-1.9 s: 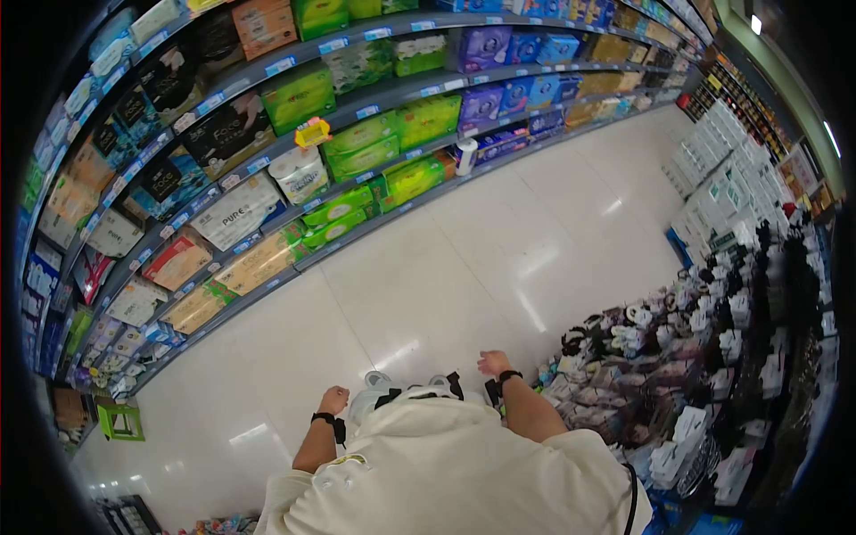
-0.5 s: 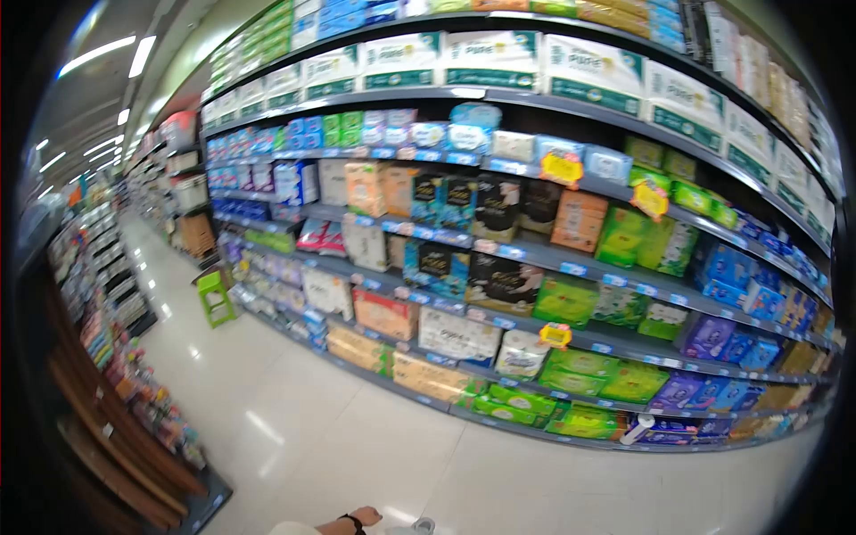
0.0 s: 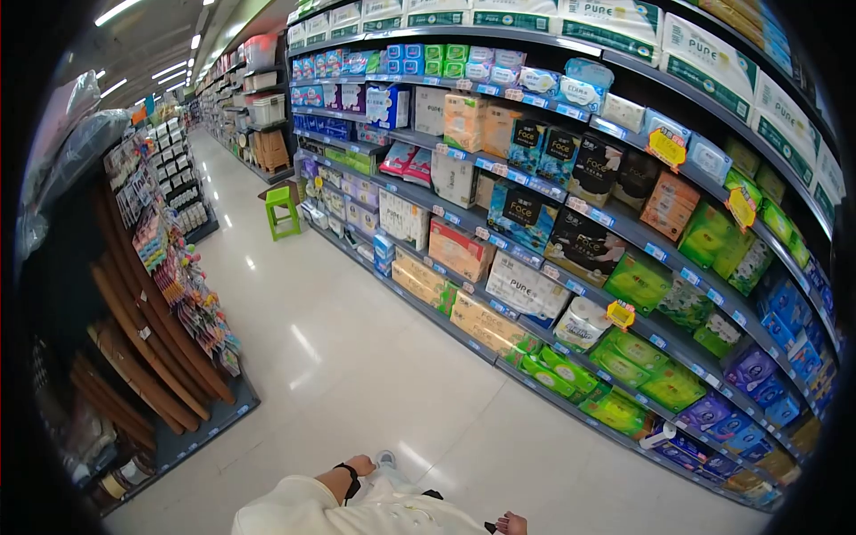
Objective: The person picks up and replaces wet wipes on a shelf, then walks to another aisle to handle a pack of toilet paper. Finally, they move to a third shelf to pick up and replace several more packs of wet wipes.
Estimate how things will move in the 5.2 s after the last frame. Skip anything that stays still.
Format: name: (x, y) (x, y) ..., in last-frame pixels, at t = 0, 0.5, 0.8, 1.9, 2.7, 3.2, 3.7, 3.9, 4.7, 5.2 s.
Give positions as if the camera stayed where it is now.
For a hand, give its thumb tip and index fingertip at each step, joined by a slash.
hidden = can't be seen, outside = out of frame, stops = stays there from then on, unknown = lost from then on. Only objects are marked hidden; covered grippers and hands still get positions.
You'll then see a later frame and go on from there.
left hand: (376, 467)/(370, 467) (353, 439)/(348, 442) (340, 420)/(337, 427) (358, 402)/(355, 404) (491, 197)/(486, 202) (540, 69)/(535, 63) (578, 69)/(569, 63) (579, 77)/(576, 68) (579, 75)/(577, 68) (571, 69)/(574, 56)
right hand: (508, 511)/(503, 515) (482, 479)/(478, 484) (462, 451)/(459, 455) (490, 394)/(487, 401) (597, 287)/(593, 292) (629, 105)/(640, 107) (588, 75)/(604, 79) (587, 75)/(599, 80) (590, 77)/(601, 77) (586, 73)/(594, 70)

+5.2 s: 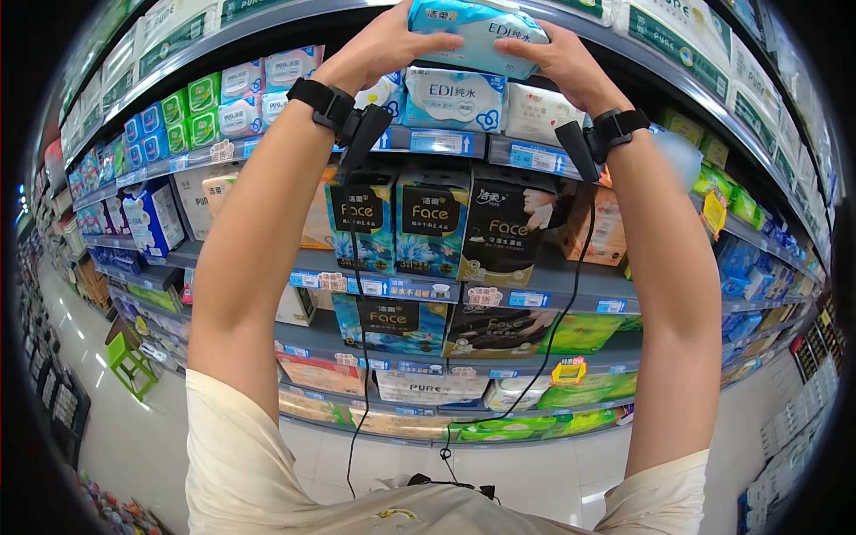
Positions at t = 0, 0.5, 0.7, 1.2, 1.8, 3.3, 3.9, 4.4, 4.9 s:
blue EDI wet wipes pack: (477, 36) (480, 72) (482, 75) (485, 35) (461, 28) (467, 43) (457, 40) stops
left hand: (469, 40)/(461, 7) (452, 109)/(424, 17) (447, 113)/(417, 26) (479, 60)/outside (455, 54)/outside (458, 43)/(446, 30) (446, 41)/(429, 42) (446, 47)/(428, 43) (406, 44)/(406, 55)
right hand: (500, 47)/(503, 37) (535, 61)/(513, 65) (529, 70)/(533, 55) (514, 55)/(528, 29) (488, 51)/(511, 21) (501, 42)/(508, 36) (489, 36)/(495, 37) (485, 35)/(487, 40) (501, 33)/(501, 39)

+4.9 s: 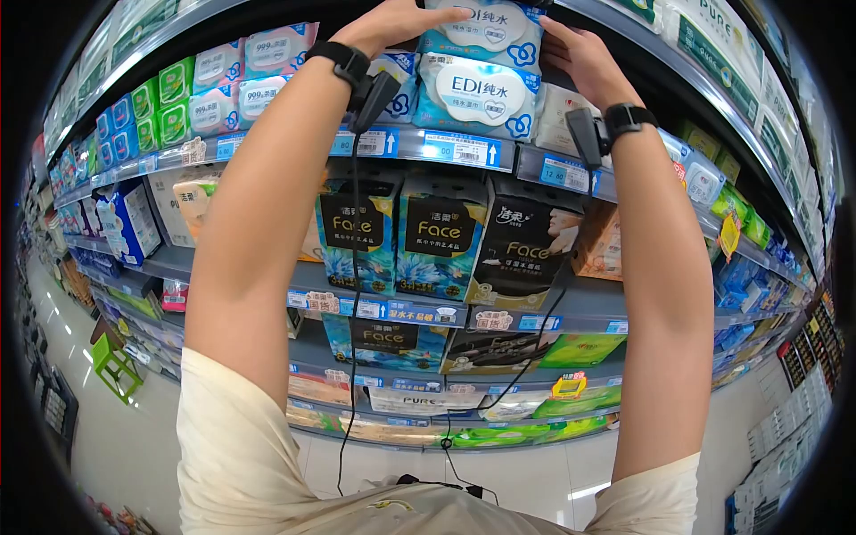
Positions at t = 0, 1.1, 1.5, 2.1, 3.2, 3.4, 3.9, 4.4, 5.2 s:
left hand: (429, 22)/(423, 38) outside outside outside outside outside outside outside outside
right hand: (545, 24)/(537, 30) (514, 521)/(514, 526) (498, 532)/outside outside (311, 513)/(317, 516) (302, 503)/(309, 506) (299, 492)/(305, 495) (240, 484)/(247, 487) (169, 468)/(175, 472)

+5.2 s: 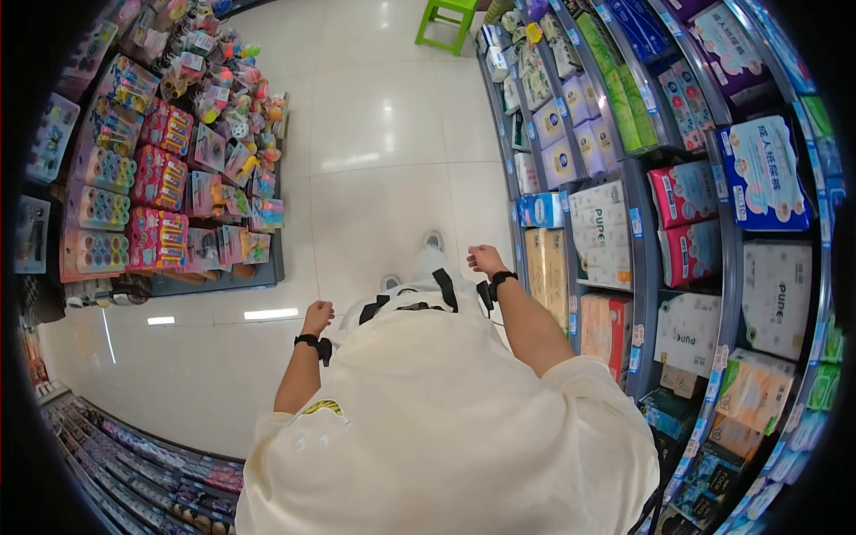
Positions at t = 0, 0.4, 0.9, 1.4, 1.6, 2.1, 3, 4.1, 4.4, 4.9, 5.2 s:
left hand: (331, 302)/(332, 306) (340, 304)/(334, 306) (376, 151)/(370, 159) (431, 68)/(421, 73) (444, 59)/(435, 63) (437, 59)/(429, 60) (480, 107)/(480, 106) (505, 124)/(512, 120) (510, 118)/(513, 117) (510, 111)/(504, 115) (504, 118)/(502, 126)
right hand: (469, 247)/(468, 252) (462, 201)/(460, 209) (510, 182)/(504, 188) (531, 175)/(524, 180) (530, 177)/(522, 183) (511, 142)/(505, 147) (506, 150)/(504, 152) (527, 135)/(528, 136) (527, 130)/(526, 129) (516, 143)/(517, 146) (505, 147)/(507, 150)

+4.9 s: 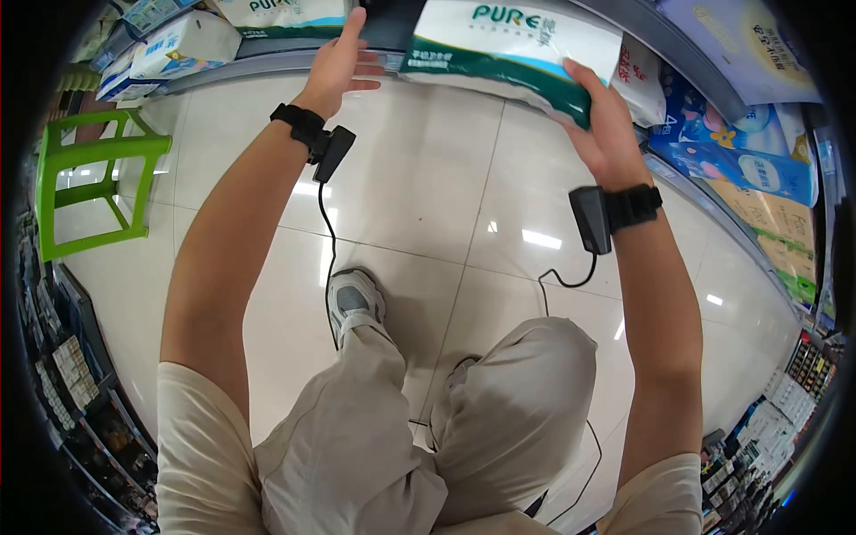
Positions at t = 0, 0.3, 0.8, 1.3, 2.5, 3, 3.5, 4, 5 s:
white and green PURE toilet paper pack: (511, 51) (507, 96) (477, 120) (461, 82) (448, 37) (445, 34) (448, 29) (452, 18) (452, 18)
left hand: (363, 13)/(363, 43) (396, 48)/(419, 67) (407, 117)/(399, 91) (391, 82)/(382, 54) (385, 10)/(371, 5) (378, 15)/(358, 9) (373, 18)/(352, 12) (374, 43)/(362, 46) (468, 201)/(459, 202)
right hand: (572, 65)/(567, 65) (577, 131)/(565, 112) (584, 145)/(557, 121) (522, 105)/(537, 74) (506, 25)/outside (496, 23)/(510, 5) (495, 21)/(502, 10) (538, 45)/(565, 21) (572, 242)/(570, 245)

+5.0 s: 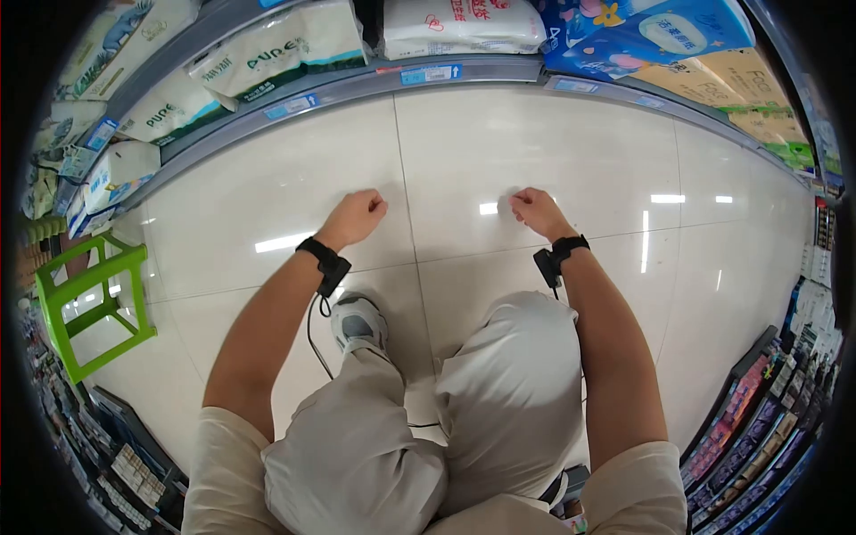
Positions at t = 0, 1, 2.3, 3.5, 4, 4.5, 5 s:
left hand: (384, 204)/(379, 208) (299, 465)/(299, 458) unknown
right hand: (512, 200)/(514, 204) (537, 425)/(536, 428) outside unknown

